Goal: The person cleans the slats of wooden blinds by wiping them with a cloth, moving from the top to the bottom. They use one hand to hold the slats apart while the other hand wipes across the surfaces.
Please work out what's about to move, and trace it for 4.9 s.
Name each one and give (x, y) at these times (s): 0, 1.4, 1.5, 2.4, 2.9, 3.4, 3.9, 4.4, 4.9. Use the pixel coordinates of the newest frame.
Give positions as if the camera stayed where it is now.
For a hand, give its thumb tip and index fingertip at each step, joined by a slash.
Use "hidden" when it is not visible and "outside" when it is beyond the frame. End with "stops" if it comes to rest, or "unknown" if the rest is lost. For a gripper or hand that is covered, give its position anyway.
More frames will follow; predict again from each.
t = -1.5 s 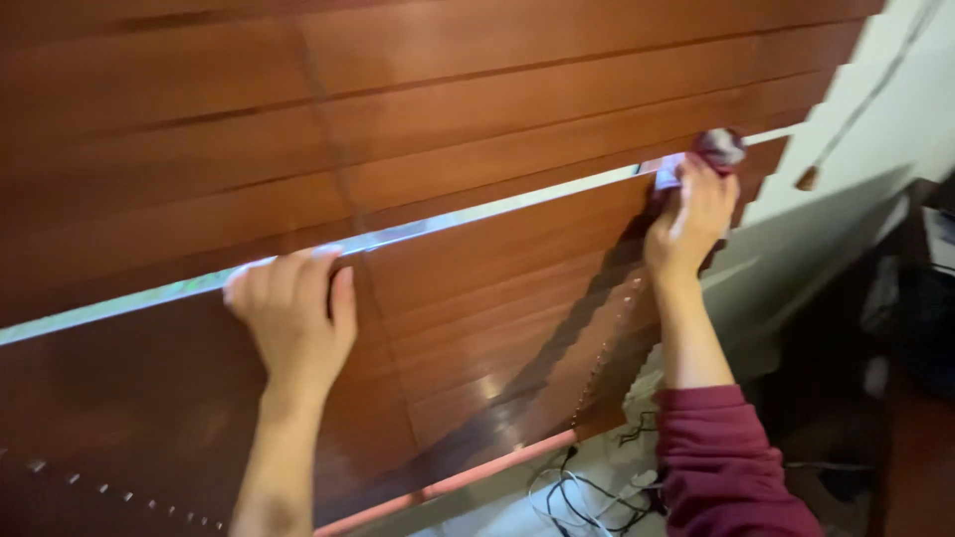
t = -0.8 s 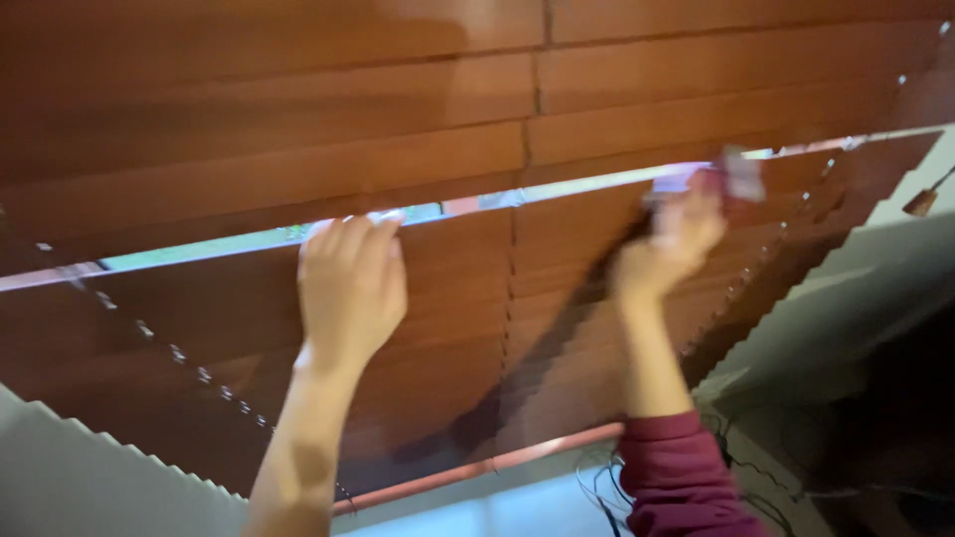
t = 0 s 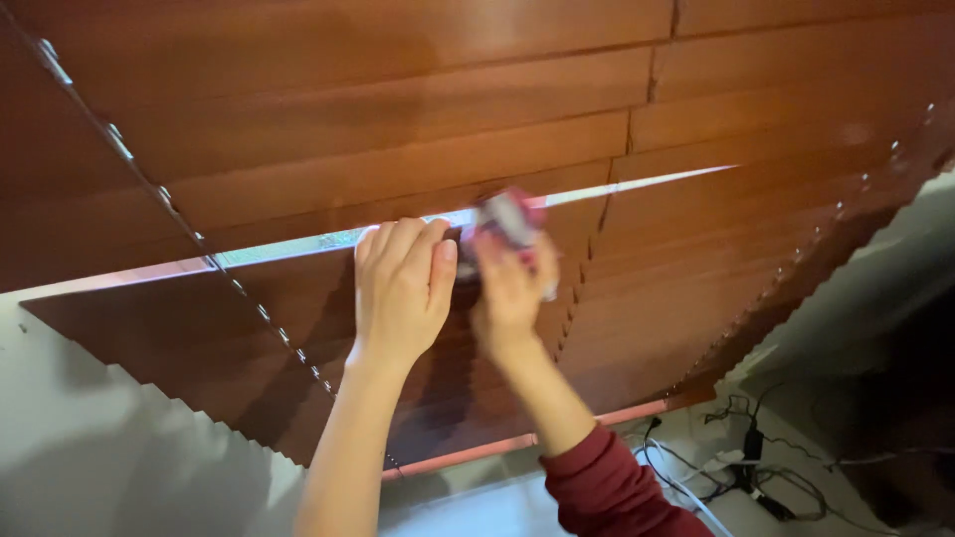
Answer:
pink and purple plaid cloth: (504, 227) (417, 220) (337, 238) (58, 348) (38, 322) (34, 369) (243, 292) (87, 394) (140, 325)
brown wooden slatted blinds: (560, 216) (400, 246) (410, 254) (328, 261) (332, 250) (358, 244) (378, 250) (336, 277) (334, 289)
left hand: (447, 240)/(442, 221) (43, 299)/(70, 279) (54, 306)/(79, 288) (20, 317)/(44, 334) outside/(13, 325) outside/(12, 294) (33, 335)/(45, 312) outside/(40, 300) outside/(78, 303)
right hand: (493, 263)/(495, 234) (401, 255)/(385, 217) (344, 273)/(318, 237) (90, 375)/outside (40, 360)/outside (27, 413)/outside (242, 349)/(189, 321) (118, 420)/(66, 418) (138, 369)/(99, 336)

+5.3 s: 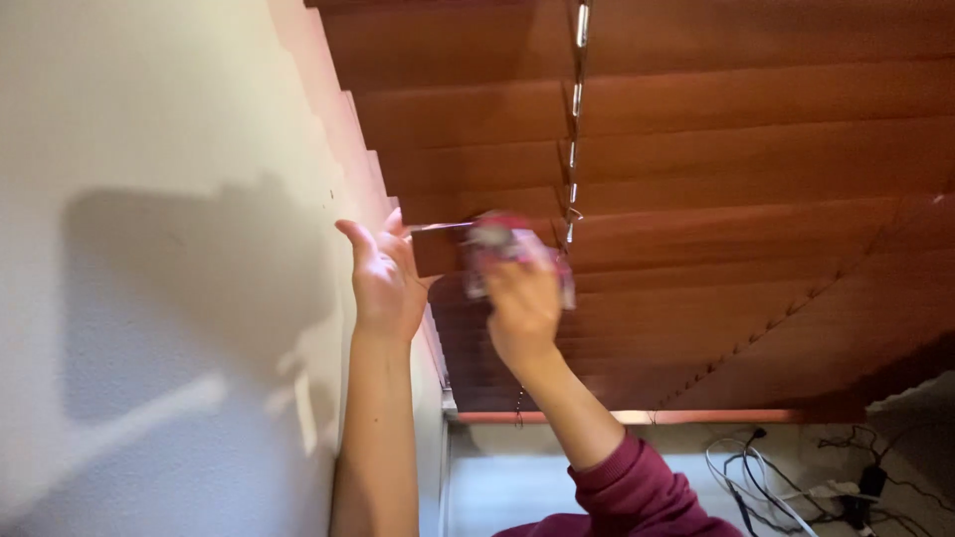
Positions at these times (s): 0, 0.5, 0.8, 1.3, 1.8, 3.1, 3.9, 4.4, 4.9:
pink and purple plaid cloth: (512, 251) (447, 276) (630, 262) (705, 233) (597, 251) (950, 278) outside outside outside
brown wooden slatted blinds: (686, 216) (711, 215) (716, 213) (705, 223) (710, 217) (862, 183) (835, 143) (831, 144) (845, 137)
left hand: (338, 222)/(423, 195) (363, 230)/(406, 220) (439, 235)/(430, 211) (430, 241)/(430, 228) (410, 241)/(422, 244) (847, 245)/(850, 200) (832, 211)/(836, 184) (772, 187)/(752, 209) (782, 188)/(751, 213)
right hand: (494, 279)/(481, 257) (451, 314)/(425, 287) (610, 298)/(608, 267) (682, 249)/(681, 234) (569, 258)/(566, 238) (928, 309)/(946, 280) (939, 215)/outside outside outside

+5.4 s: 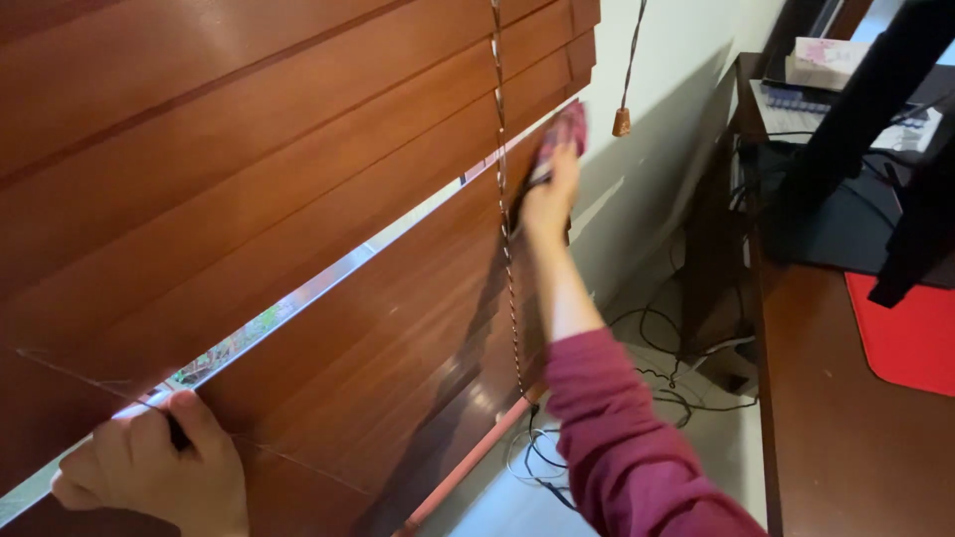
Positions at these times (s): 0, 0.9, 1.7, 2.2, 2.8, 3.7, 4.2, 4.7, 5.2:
pink and purple plaid cloth: (558, 143) (310, 387) (476, 229) (532, 202) (552, 179) (569, 187) (478, 224) (411, 299) (487, 242)
brown wooden slatted blinds: (246, 254) (194, 344) (222, 322) (250, 292) (257, 318) (225, 332) (217, 348) (224, 350) (281, 351)
left hand: (184, 409)/(180, 438) (243, 392)/(167, 401) (402, 316)/(382, 268) (403, 301)/(397, 268) (392, 307)/(395, 261) (365, 337)/(360, 303) (361, 339)/(357, 306) (367, 340)/(361, 316) (262, 455)/(260, 428)
right hand: (547, 157)/(553, 123) (324, 417)/(294, 399) (479, 258)/(467, 228) (522, 213)/(518, 185) (552, 199)/(548, 158) (567, 207)/(576, 176) (469, 253)/(464, 231) (406, 312)/(390, 296) (483, 240)/(477, 236)

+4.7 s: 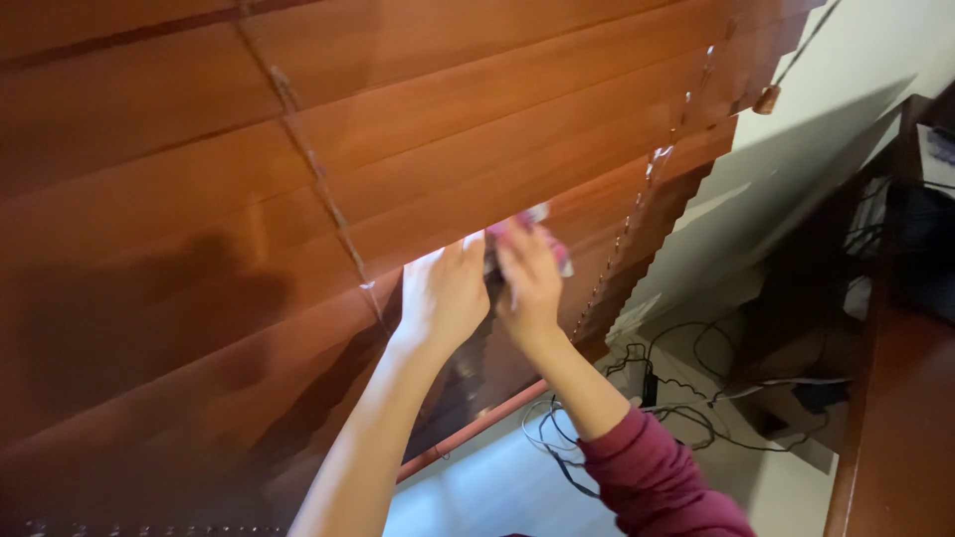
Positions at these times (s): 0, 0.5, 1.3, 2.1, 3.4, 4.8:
pink and purple plaid cloth: (530, 239) (622, 202) (581, 216) (447, 289) outside outside
brown wooden slatted blinds: (343, 231) (407, 250) (421, 252) (338, 286) (158, 397) (6, 458)
left hand: (475, 266)/(477, 240) (367, 344)/(373, 318) (311, 316)/(305, 348) (343, 306)/(342, 330) outside outside
right hand: (519, 249)/(510, 228) (617, 199)/(614, 193) (569, 238)/(574, 213) (416, 294)/(399, 267) outside outside

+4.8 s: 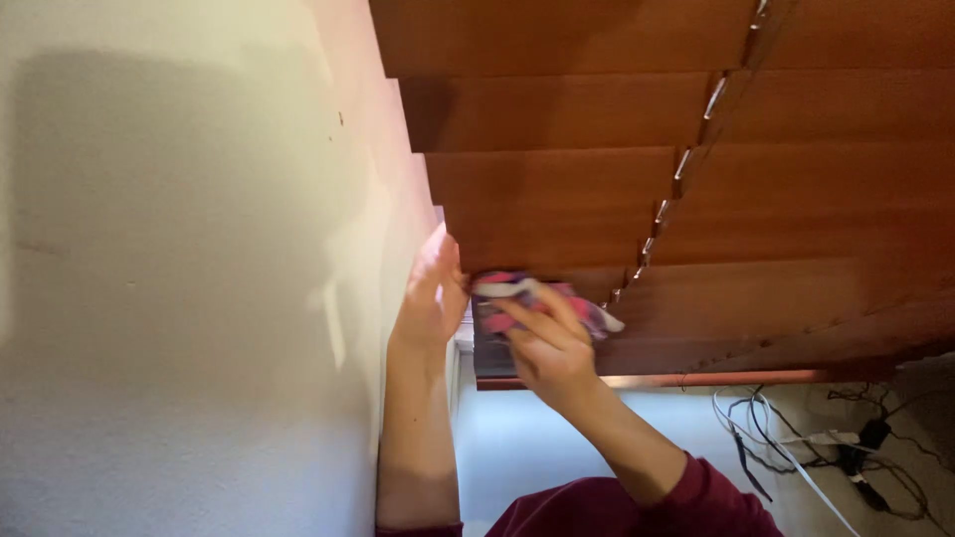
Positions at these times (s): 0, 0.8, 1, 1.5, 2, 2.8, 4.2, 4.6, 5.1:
pink and purple plaid cloth: (534, 304) (510, 282) (592, 280) (531, 281) (800, 272) (811, 269) outside outside outside
brown wooden slatted blinds: (709, 194) (729, 204) (734, 200) (764, 206) (779, 213) (801, 202) outside (936, 159) (886, 141)
left hand: (440, 235)/(471, 212) (411, 233)/(477, 238) (412, 232)/(486, 232) (439, 228)/(484, 231) (522, 255)/(516, 240) (542, 252)/(544, 250) outside (929, 197)/(912, 197) (881, 196)/(855, 210)
right hand: (517, 325)/(515, 327) (494, 307)/(489, 294) (571, 306)/(568, 294) (513, 314)/(501, 296) (770, 287)/(798, 263) (746, 260)/(738, 256) outside (932, 258)/(938, 232) outside

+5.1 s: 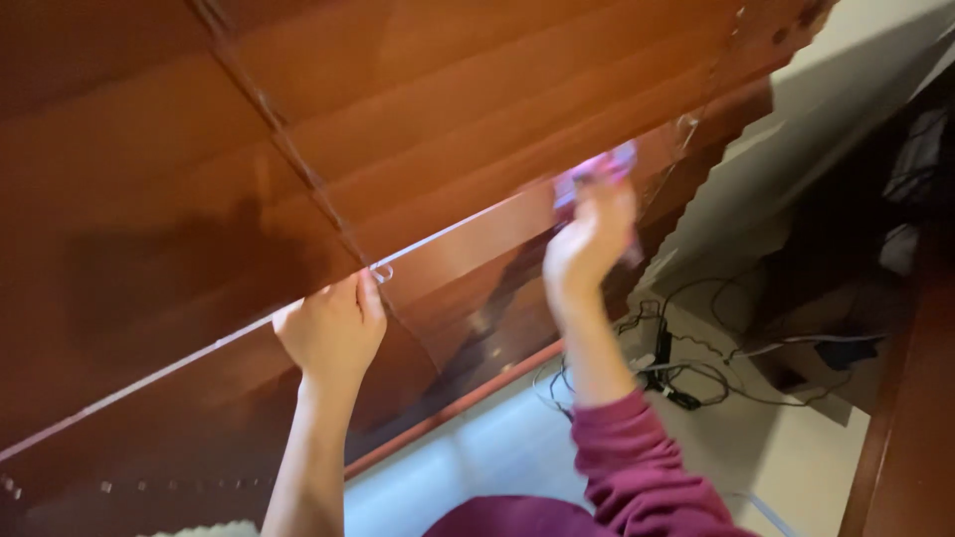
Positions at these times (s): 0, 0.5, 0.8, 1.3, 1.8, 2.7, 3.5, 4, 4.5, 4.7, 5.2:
pink and purple plaid cloth: (595, 186) (592, 167) (616, 161) (728, 158) (683, 138) (725, 118) (671, 197) (671, 215) (621, 316) (607, 307) (559, 219)
brown wooden slatted blinds: (336, 224) (358, 202) (357, 196) (388, 161) (392, 176) (373, 181) (372, 207) (368, 230) (398, 220) (397, 219) (375, 217)
left hand: (363, 272)/(362, 288) (345, 276)/(347, 286) (343, 277)/(347, 283) (308, 294)/(324, 298) (309, 295)/(324, 297) (338, 291)/(329, 301) (365, 290)/(351, 297) (386, 301)/(363, 309) (394, 348)/(394, 319) (409, 342)/(391, 306) (405, 312)/(394, 281)
right hand: (593, 186)/(594, 176) (596, 169)/(597, 159) (612, 184)/(616, 153) (716, 167)/(725, 147) (691, 162)/(678, 148) (725, 128)/(719, 102) (691, 139)/(692, 131) (712, 169)/(700, 166) (664, 308)/(646, 288) (656, 290)/(633, 269) (543, 246)/(549, 217)

